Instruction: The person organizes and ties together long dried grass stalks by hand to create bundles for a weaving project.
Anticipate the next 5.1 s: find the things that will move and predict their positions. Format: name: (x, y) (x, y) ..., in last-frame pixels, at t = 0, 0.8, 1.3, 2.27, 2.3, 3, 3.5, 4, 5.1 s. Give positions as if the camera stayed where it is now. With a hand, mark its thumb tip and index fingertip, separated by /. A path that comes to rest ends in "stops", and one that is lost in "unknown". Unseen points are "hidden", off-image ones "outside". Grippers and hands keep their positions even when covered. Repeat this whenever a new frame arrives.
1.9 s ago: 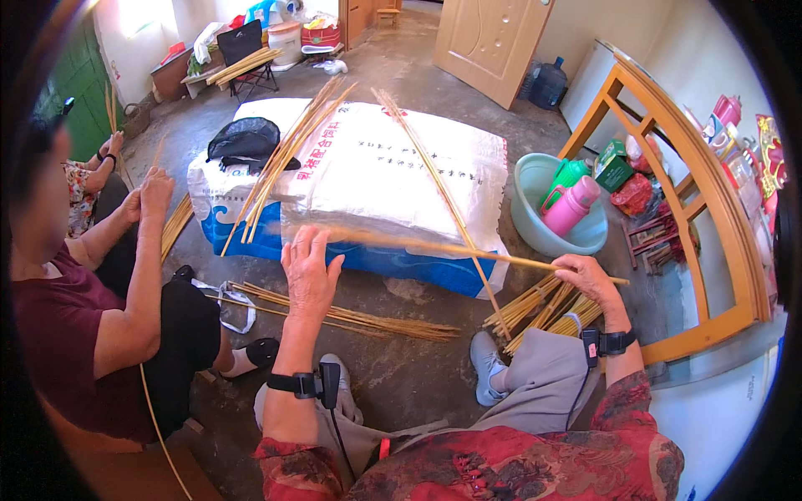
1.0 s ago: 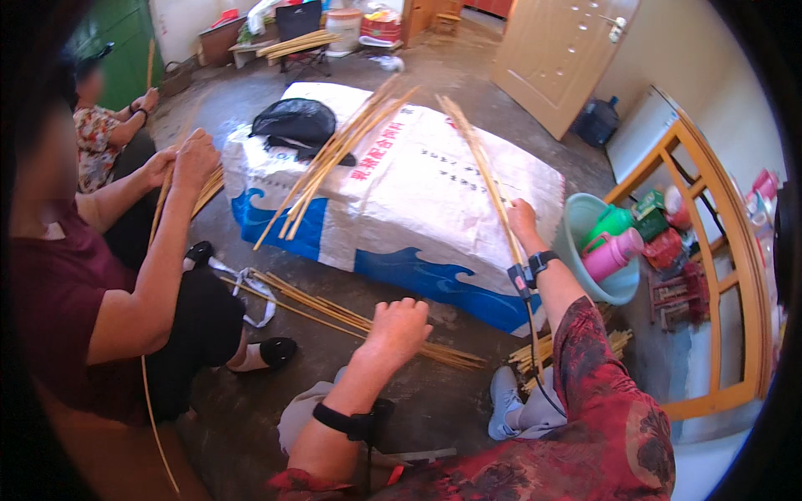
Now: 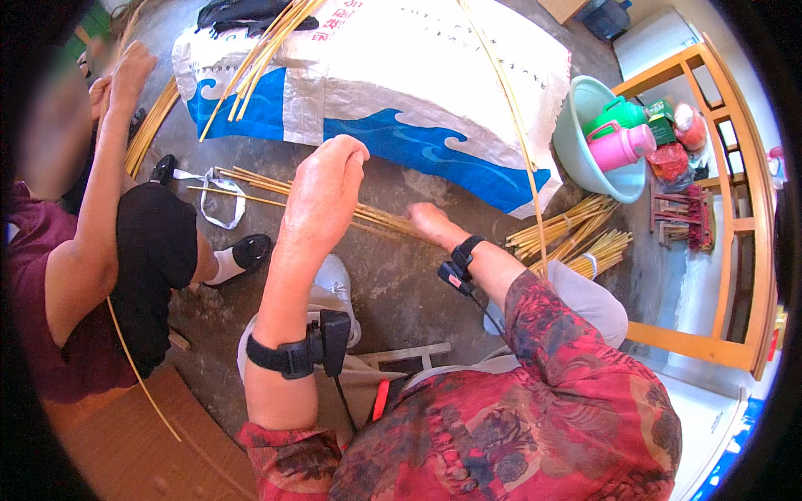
long dried grass stalk: hidden hidden (333, 200) (545, 119) (550, 108) (466, 106) (481, 139) (473, 134) (494, 154)
left hand: (358, 153)/(359, 152) (394, 185)/(391, 182) (427, 202)/(420, 199) (509, 194)/(513, 198) (511, 187)/(516, 189) (458, 91)/(472, 103) (474, 109)/(483, 123) (469, 108)/(479, 126) (503, 134)/(496, 142)
right hand: (411, 220)/(410, 218) (396, 223)/(393, 218) (387, 218)/(377, 211) (613, 277)/(596, 274) (607, 269)/(588, 266) (500, 165)/(480, 171) (498, 180)/(484, 177) (498, 187)/(484, 176) (505, 186)/(495, 172)

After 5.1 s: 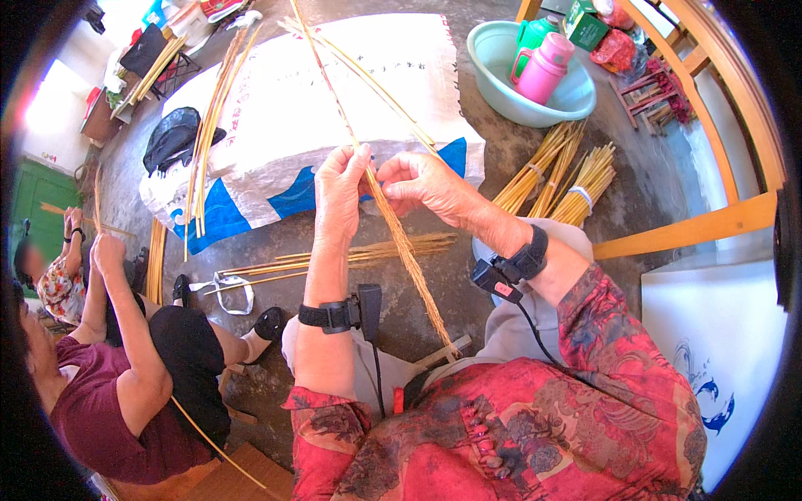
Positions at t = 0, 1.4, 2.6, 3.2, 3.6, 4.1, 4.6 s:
long dried grass stalk: (366, 169) (368, 168) (369, 169) (372, 170) (375, 173) (371, 166) (339, 160)
left hand: (364, 148)/(367, 157) (366, 148)/(363, 159) (367, 155)/(371, 155) (370, 151)/(368, 160) (373, 153)/(371, 160) (374, 161)/(379, 151) (349, 159)/(350, 150)
right hand: (384, 190)/(379, 182) (392, 194)/(385, 184) (409, 185)/(398, 177) (406, 203)/(397, 193) (408, 202)/(396, 190) (411, 197)/(397, 181) (426, 182)/(415, 169)

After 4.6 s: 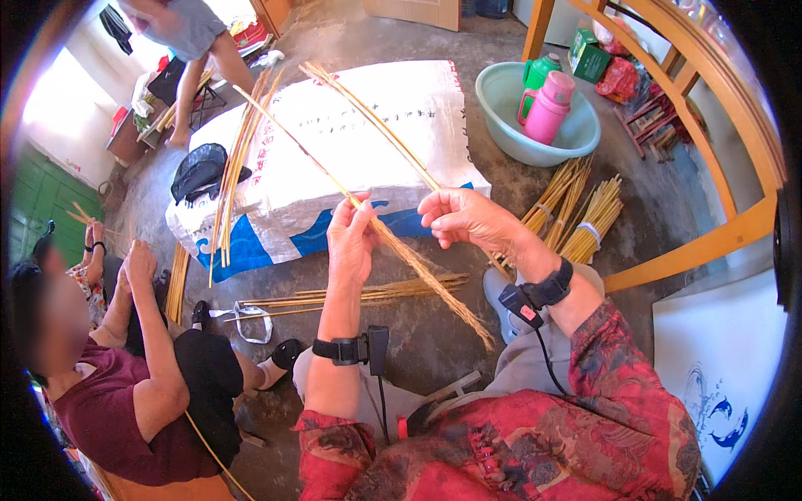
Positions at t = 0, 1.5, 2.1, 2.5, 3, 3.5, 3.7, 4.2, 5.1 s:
long dried grass stalk: (357, 204) (363, 198) (363, 213) stops
left hand: (366, 204)/(367, 196) (385, 211)/(383, 213) (370, 208)/(371, 210) (360, 211)/(365, 209) (361, 212)/(369, 208) (354, 211)/(370, 214) (355, 211)/(370, 215) (355, 214)/(369, 216) (356, 206)/(373, 209)
right hand: (434, 225)/(424, 214) (413, 255)/(405, 242) (413, 244)/(405, 233) (415, 245)/(405, 233) (419, 249)/(408, 234) (418, 244)/(408, 232) (420, 241)/(411, 228) (423, 242)/(413, 228) (419, 253)/(411, 236)

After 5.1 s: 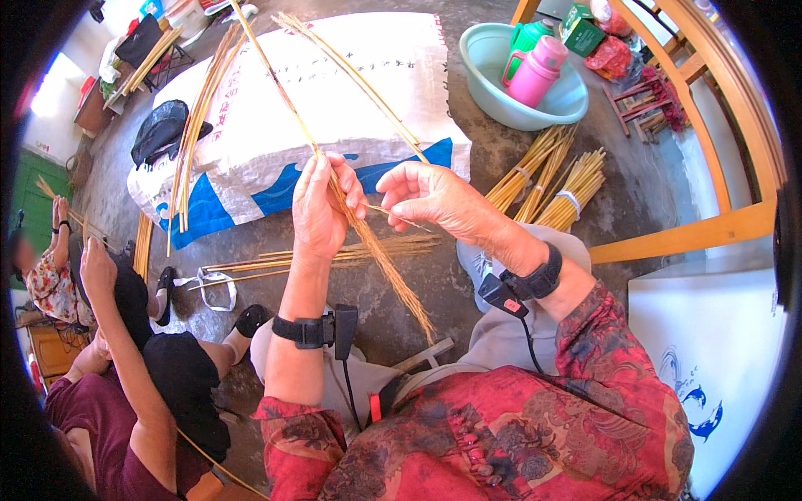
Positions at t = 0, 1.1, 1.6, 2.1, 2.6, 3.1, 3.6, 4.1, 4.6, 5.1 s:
long dried grass stalk: (327, 170) (337, 174) (381, 155) (367, 161) (375, 159) (391, 134) (389, 131) (392, 128) (399, 133) (396, 135)
left hand: (321, 158)/(340, 162) (332, 162)/(352, 165) (370, 201)/(376, 206) (372, 202)/(374, 208) (369, 202)/(371, 205) (395, 196)/(390, 195) (402, 208)/(402, 208) (393, 202)/(395, 201) (380, 204)/(388, 209) (389, 213)/(391, 213)
right hand: (392, 212)/(382, 193) (364, 185)/(362, 210) (373, 161)/(376, 164) (368, 174)/(362, 173) (377, 165)/(365, 164) (386, 163)/(389, 156) (390, 163)/(395, 157) (391, 155)/(387, 144) (393, 143)/(388, 125) (391, 144)/(385, 135)

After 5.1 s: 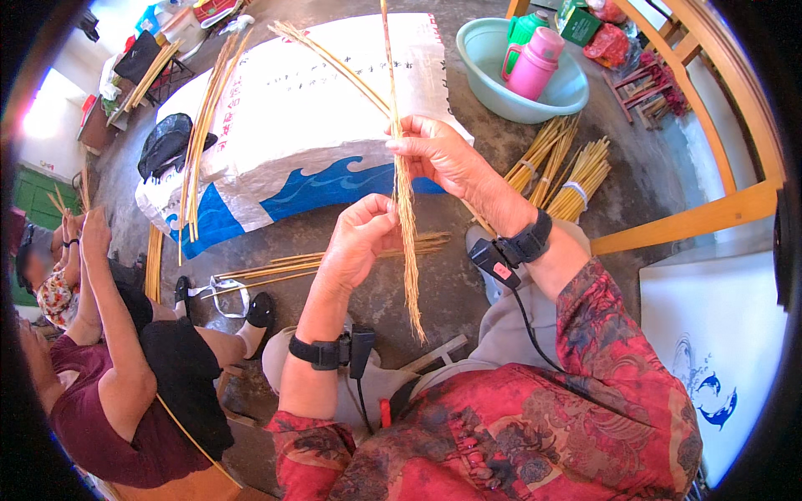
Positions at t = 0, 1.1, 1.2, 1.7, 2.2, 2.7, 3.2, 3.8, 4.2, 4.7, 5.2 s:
left hand: (394, 212)/(397, 212) (395, 212)/(395, 213) (395, 212)/(395, 213) (388, 213)/(386, 214) (402, 219)/(410, 219) (392, 217)/(397, 220) (396, 214)/(400, 213) (384, 210)/(394, 208) (393, 214)/(395, 214) (411, 229)/(408, 221) (383, 213)/(387, 204)
right hand: (392, 144)/(387, 136) (389, 157)/(382, 149) (392, 156)/(383, 150) (401, 147)/(385, 139) (406, 136)/(385, 128) (394, 134)/(380, 129) (387, 139)/(390, 138) (393, 133)/(387, 137) (384, 141)/(383, 149) (384, 154)/(382, 151) (389, 128)/(389, 132)

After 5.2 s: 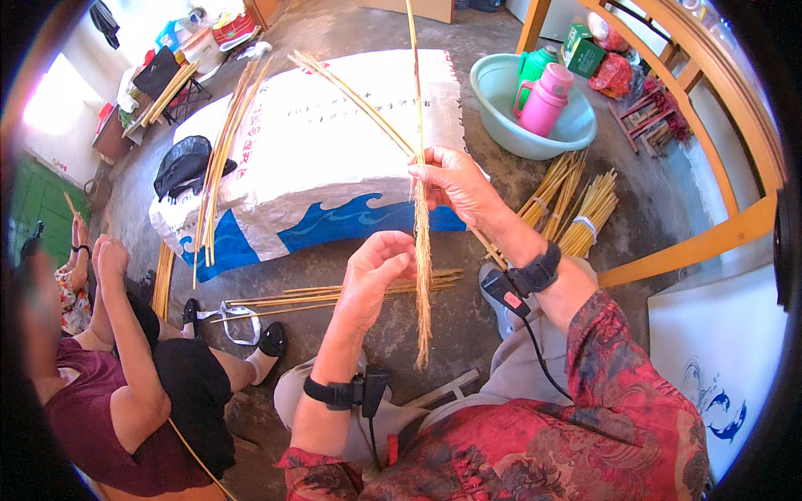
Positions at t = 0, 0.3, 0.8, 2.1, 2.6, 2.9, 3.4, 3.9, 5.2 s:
long dried grass stalk: (420, 160) (413, 168) (409, 163) (443, 146) (471, 131) (473, 136) (464, 133) (468, 133) (451, 142)
left hand: (406, 251)/(410, 242) (420, 251)/(419, 251) (425, 257)/(424, 254) (446, 238)/(447, 240) (410, 220)/(415, 224) (417, 221)/(425, 225) (444, 234)/(449, 237) (433, 238)/(431, 239) (414, 249)/(417, 247)
right hand: (413, 168)/(412, 171) (403, 180)/(406, 179) (405, 182)/(406, 181) (435, 157)/(439, 155) (471, 128)/(460, 128) (474, 129)/(462, 129) (461, 128)/(452, 128) (462, 127)/(460, 135) (441, 141)/(435, 153)

